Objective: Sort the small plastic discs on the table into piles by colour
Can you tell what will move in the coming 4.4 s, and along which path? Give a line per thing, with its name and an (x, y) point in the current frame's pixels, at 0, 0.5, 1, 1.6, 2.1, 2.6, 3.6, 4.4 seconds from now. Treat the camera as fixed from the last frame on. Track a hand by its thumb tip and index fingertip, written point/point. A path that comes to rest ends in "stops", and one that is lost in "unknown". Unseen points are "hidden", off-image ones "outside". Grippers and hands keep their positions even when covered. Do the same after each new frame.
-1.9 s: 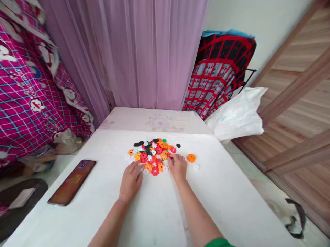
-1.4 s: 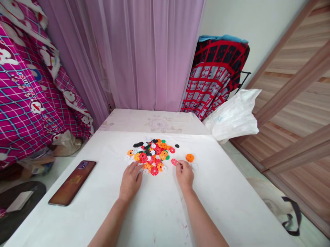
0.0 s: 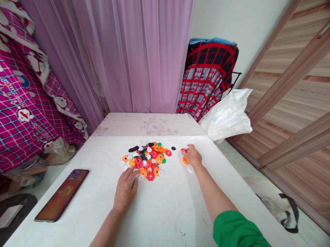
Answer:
red plastic disc: (168, 153) (168, 153) (168, 153) (168, 153) (169, 153) (185, 150) (183, 153) (182, 151)
right hand: (183, 150)/(187, 145) (193, 146)/(192, 145) (168, 156)/(169, 152) (172, 152)/(174, 147) (169, 156)/(169, 151) (185, 151)/(188, 145) (186, 151)/(184, 147) (182, 153)/(182, 148)

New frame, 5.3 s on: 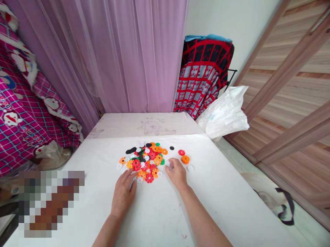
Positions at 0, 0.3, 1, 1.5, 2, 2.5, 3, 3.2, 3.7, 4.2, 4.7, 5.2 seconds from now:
white plastic disc: (160, 174) (160, 174) (160, 174) (161, 174) (175, 173) (191, 169) stops
orange plastic disc: (155, 173) (155, 173) (155, 173) (155, 173) (155, 173) (155, 173) (155, 173) (155, 173) (157, 172) (186, 159) stops
right hand: (168, 166)/(168, 161) (190, 169)/(191, 166) (192, 169)/(192, 167) (163, 177)/(162, 172) (173, 171)/(172, 168) (191, 168)/(191, 167) (191, 169)/(189, 167) (170, 174)/(168, 173) (157, 175)/(157, 170) (185, 160)/(185, 158) (186, 158)/(186, 157) (162, 163)/(161, 158)

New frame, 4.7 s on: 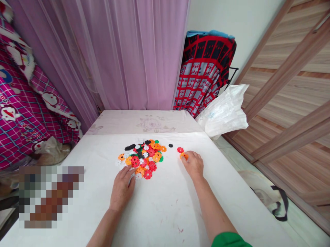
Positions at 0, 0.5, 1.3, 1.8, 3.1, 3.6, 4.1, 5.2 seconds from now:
orange plastic disc: (157, 156) (157, 157) (172, 161) (174, 160) stops
orange plastic disc: hidden hidden (157, 159) (157, 159) (157, 159) (158, 160) (159, 161) (173, 159)
right hand: (185, 156)/(184, 155) (160, 160)/(159, 155) (171, 168)/(171, 165) (169, 168)/(170, 162) (157, 161)/(157, 157) (160, 160)/(159, 156) (158, 164)/(157, 159) (167, 164)/(168, 160)

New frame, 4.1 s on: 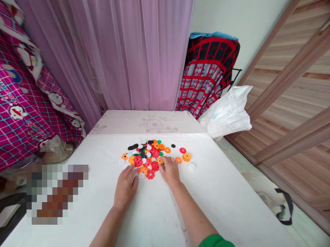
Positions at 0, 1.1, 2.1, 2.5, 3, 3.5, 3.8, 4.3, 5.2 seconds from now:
orange plastic disc: (161, 161) (175, 159) (178, 160) (178, 159) (178, 160) (178, 161) (178, 161) hidden hidden
orange plastic disc: (168, 150) (168, 150) (168, 150) (168, 150) (168, 150) (169, 151) (176, 155) (179, 159) (178, 159)
right hand: (161, 164)/(160, 159) (170, 164)/(170, 160) (177, 165)/(178, 161) (177, 164)/(178, 160) (171, 155)/(170, 153) (170, 154)/(169, 147) (177, 159)/(176, 155) (180, 162)/(178, 158) (178, 161)/(174, 156)

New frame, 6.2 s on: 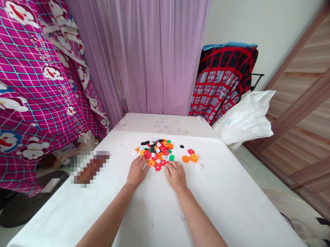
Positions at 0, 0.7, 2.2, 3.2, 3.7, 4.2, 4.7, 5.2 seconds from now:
orange plastic disc: (170, 146) (170, 146) (170, 146) (170, 146) (170, 146) (171, 145) (178, 144) (187, 156)
left hand: (147, 165)/(148, 160) (150, 167)/(151, 167) (150, 157)/(151, 154) (149, 158)/(151, 155) (139, 158)/(140, 154) (137, 153)/(138, 150) stops
right hand: (167, 167)/(165, 167) (161, 166)/(158, 164) (189, 162)/(186, 163) (178, 162)/(181, 158) (175, 163)/(173, 164) (170, 148)/(171, 143) (178, 147)/(178, 142) (189, 161)/(184, 154)

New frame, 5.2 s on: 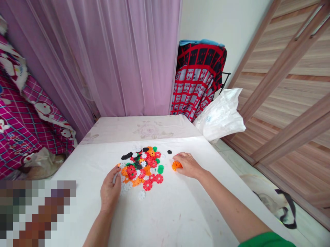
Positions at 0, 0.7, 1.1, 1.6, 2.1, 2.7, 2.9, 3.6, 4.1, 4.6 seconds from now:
orange plastic disc: (152, 153) (152, 153) (152, 153) (168, 154) (176, 166) stops
white plastic disc: hidden hidden hidden hidden hidden hidden hidden (168, 153) (190, 169) (189, 172)
right hand: (179, 168)/(173, 161) (164, 158)/(161, 156) (153, 157)/(150, 152) (170, 158)/(166, 153) (179, 169)/(175, 165) (175, 164)/(170, 161) (169, 158)/(166, 156) (169, 156)/(169, 152) (193, 172)/(191, 169) (193, 174)/(190, 171)

